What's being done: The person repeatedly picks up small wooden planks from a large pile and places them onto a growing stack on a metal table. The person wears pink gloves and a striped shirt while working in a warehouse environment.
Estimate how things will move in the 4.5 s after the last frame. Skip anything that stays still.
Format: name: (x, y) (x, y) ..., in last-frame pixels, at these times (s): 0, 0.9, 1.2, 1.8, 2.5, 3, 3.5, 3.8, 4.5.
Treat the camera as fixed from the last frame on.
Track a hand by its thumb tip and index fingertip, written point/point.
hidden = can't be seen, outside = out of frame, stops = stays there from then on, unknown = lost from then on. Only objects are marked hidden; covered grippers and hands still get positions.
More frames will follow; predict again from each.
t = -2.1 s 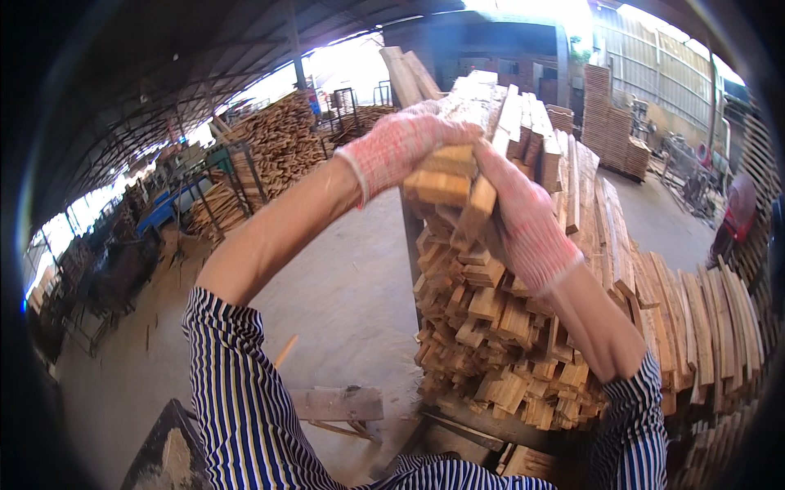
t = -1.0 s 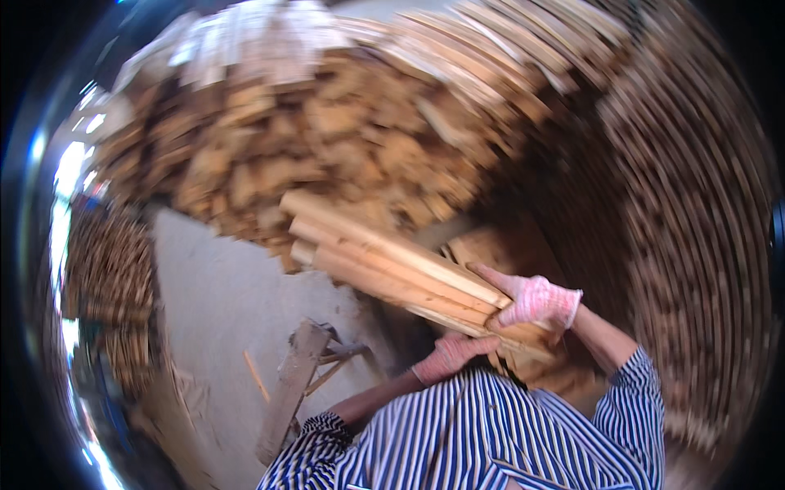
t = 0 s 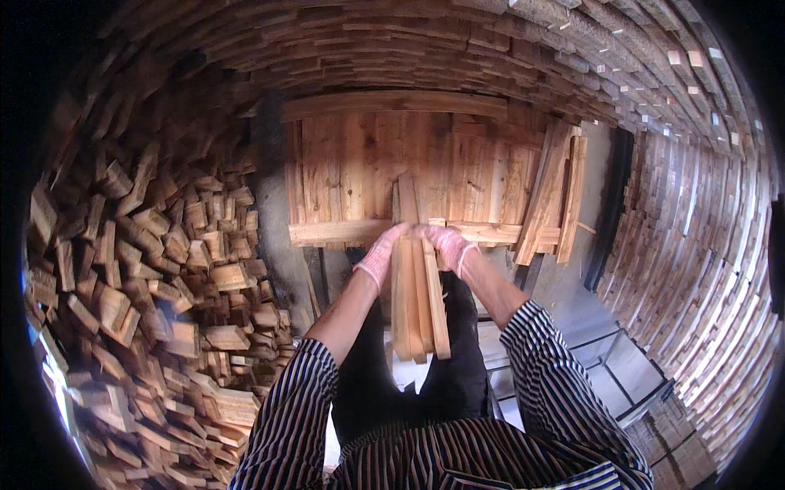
bundle of wooden planks: (415, 269) (352, 175) (350, 173) (344, 181) (320, 175) (323, 173) (326, 175) (325, 167) (325, 167)
narrow wooden plank: (535, 190) (535, 190) (535, 190) (535, 190) (535, 190) (535, 190) (535, 190) (546, 189) (392, 161)
left hand: (404, 223)/(418, 234) (367, 185)/(335, 180) (365, 182)/(332, 177) (342, 172)/(305, 160) (306, 156)/(288, 139) (308, 169)/(297, 158) (300, 171)/(288, 159) (293, 138)/(289, 128) (312, 133)/(307, 125)
right hand: (407, 228)/(402, 233) (439, 185)/(473, 167) (438, 181)/(468, 164) (369, 165)/(382, 145) (331, 154)/(348, 132) (438, 168)/(463, 149) (366, 152)/(392, 129) (538, 176)/(562, 171) (376, 152)/(395, 134)

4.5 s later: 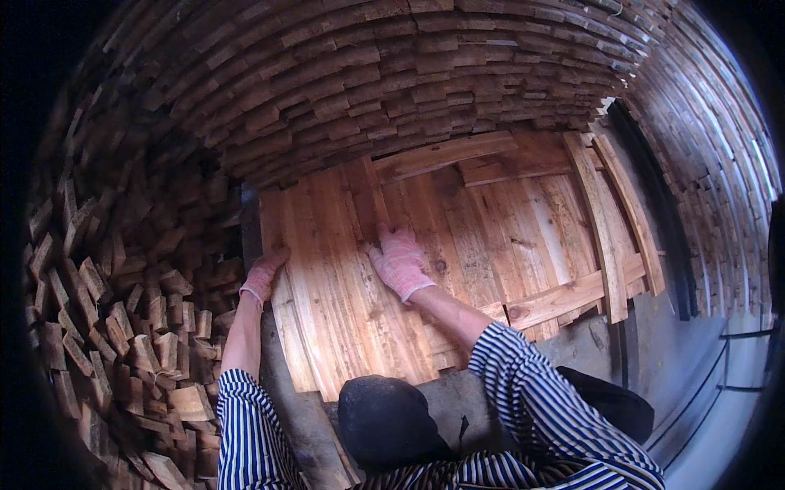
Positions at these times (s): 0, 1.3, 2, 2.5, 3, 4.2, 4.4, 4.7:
narrow wooden plank: (390, 257) (381, 273) (381, 273) hidden hidden hidden hidden hidden
narrow wooden plank: (633, 213) (621, 205) (441, 254) hidden hidden hidden hidden hidden
left hand: (288, 251)/(286, 248) (268, 265)/(272, 264) (279, 260)/(279, 261) (368, 389)/(337, 332) (375, 362)/(361, 332) unknown
right hand: (366, 251)/(382, 223) (603, 202)/(619, 182) (417, 241)/(436, 219) (406, 308)/(377, 282) (383, 312)/(388, 285) unknown

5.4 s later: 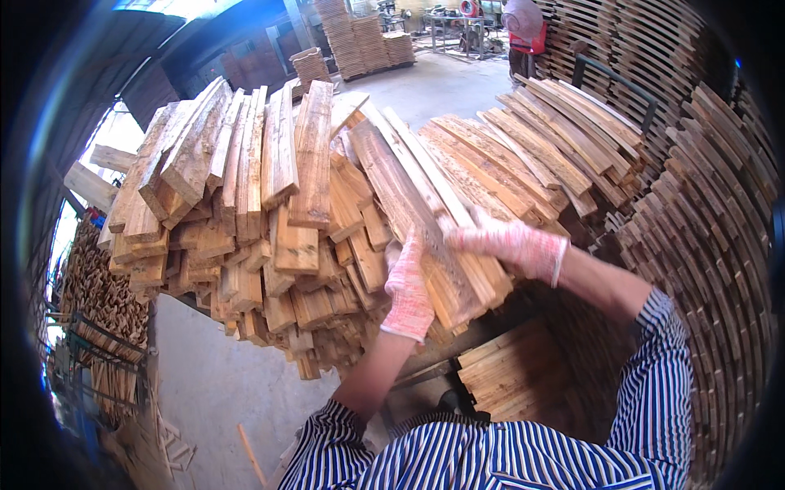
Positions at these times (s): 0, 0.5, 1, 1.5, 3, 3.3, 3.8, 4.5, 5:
bundle of wooden planks: (423, 214) (487, 291) (528, 349) (519, 369) (521, 400) (518, 395) (533, 410) (539, 426) (535, 420)
left hand: (421, 233)/(418, 228) (483, 298)/(498, 291) (514, 394)/(514, 377) (512, 393)/(508, 380) (530, 390)/(525, 387) (529, 387)/(522, 385) (550, 398)/(538, 404) (542, 433)/(536, 418) (516, 421)/(536, 408)
right hand: (452, 241)/(452, 220) (525, 412)/(548, 340) (538, 396)/(557, 374) (524, 394)/(538, 392) (549, 452)/(565, 451) (544, 418)/(556, 425) (530, 418)/(543, 424) (537, 436)/(551, 440) (540, 450)/(554, 450)

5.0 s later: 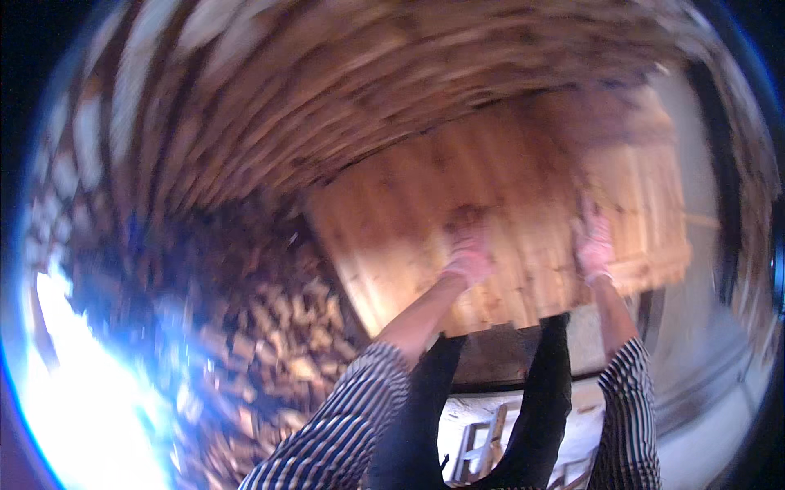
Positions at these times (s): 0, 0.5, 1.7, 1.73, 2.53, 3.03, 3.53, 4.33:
bundle of wooden planks: hidden hidden outside outside outside outside outside (316, 367)
left hand: (497, 264)/(484, 215) (408, 368)/(386, 343) outside outside outside unknown
right hand: (576, 223)/(587, 194) (540, 262)/(552, 217) outside outside outside outside/(161, 481) outside (403, 434)/(383, 338)

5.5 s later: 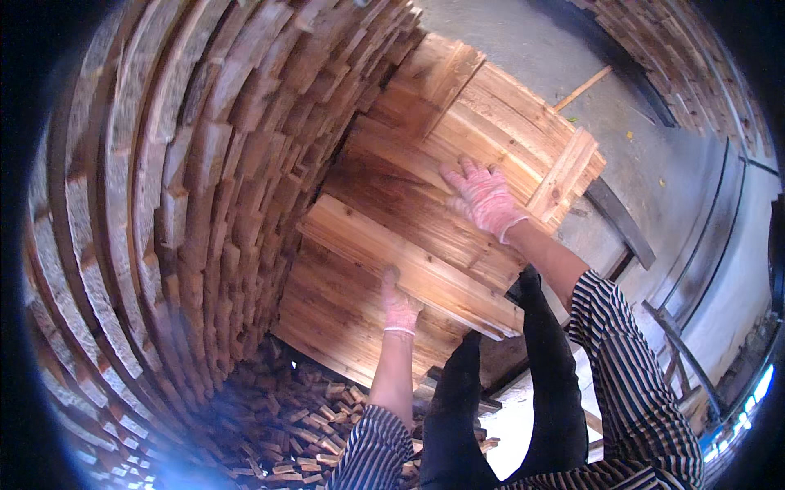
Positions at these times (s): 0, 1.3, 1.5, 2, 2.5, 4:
bundle of wooden planks: (411, 263) (449, 217) (455, 216) (504, 115) (489, 134) (489, 134)
left hand: (392, 267)/(404, 251) (405, 199)/(428, 192) (408, 199)/(442, 193) (467, 241)/(412, 197) (481, 231)/(429, 184) outside
right hand: (453, 205)/(449, 169) (487, 152)/(483, 119) (474, 200)/(471, 159) (509, 132)/(501, 106) (523, 121)/(509, 94) outside

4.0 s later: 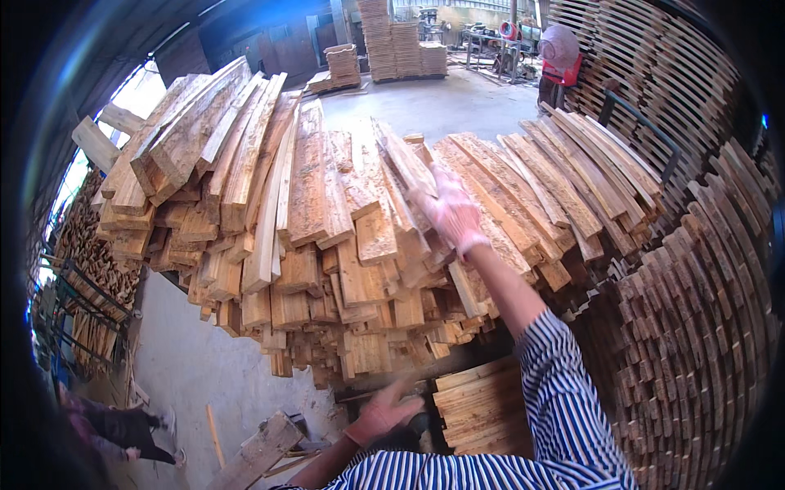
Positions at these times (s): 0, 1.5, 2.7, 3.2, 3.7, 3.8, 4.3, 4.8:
bundle of wooden planks: (415, 190) (474, 325) (525, 458) (510, 488) (512, 484) (511, 484) (509, 484) (520, 408)
left hand: (419, 403)/(408, 375) (476, 429)/(460, 380) (509, 470)/(514, 465) (531, 483)/(519, 479) (528, 478)/(518, 472) (526, 479)/(516, 473) (527, 481)/(511, 475) (512, 423)/(524, 402)
right hand: (409, 198)/(439, 169) (485, 422)/(496, 346) (503, 480)/(521, 483) outside outside outside (511, 486)/(514, 486) (528, 486)/(544, 476)

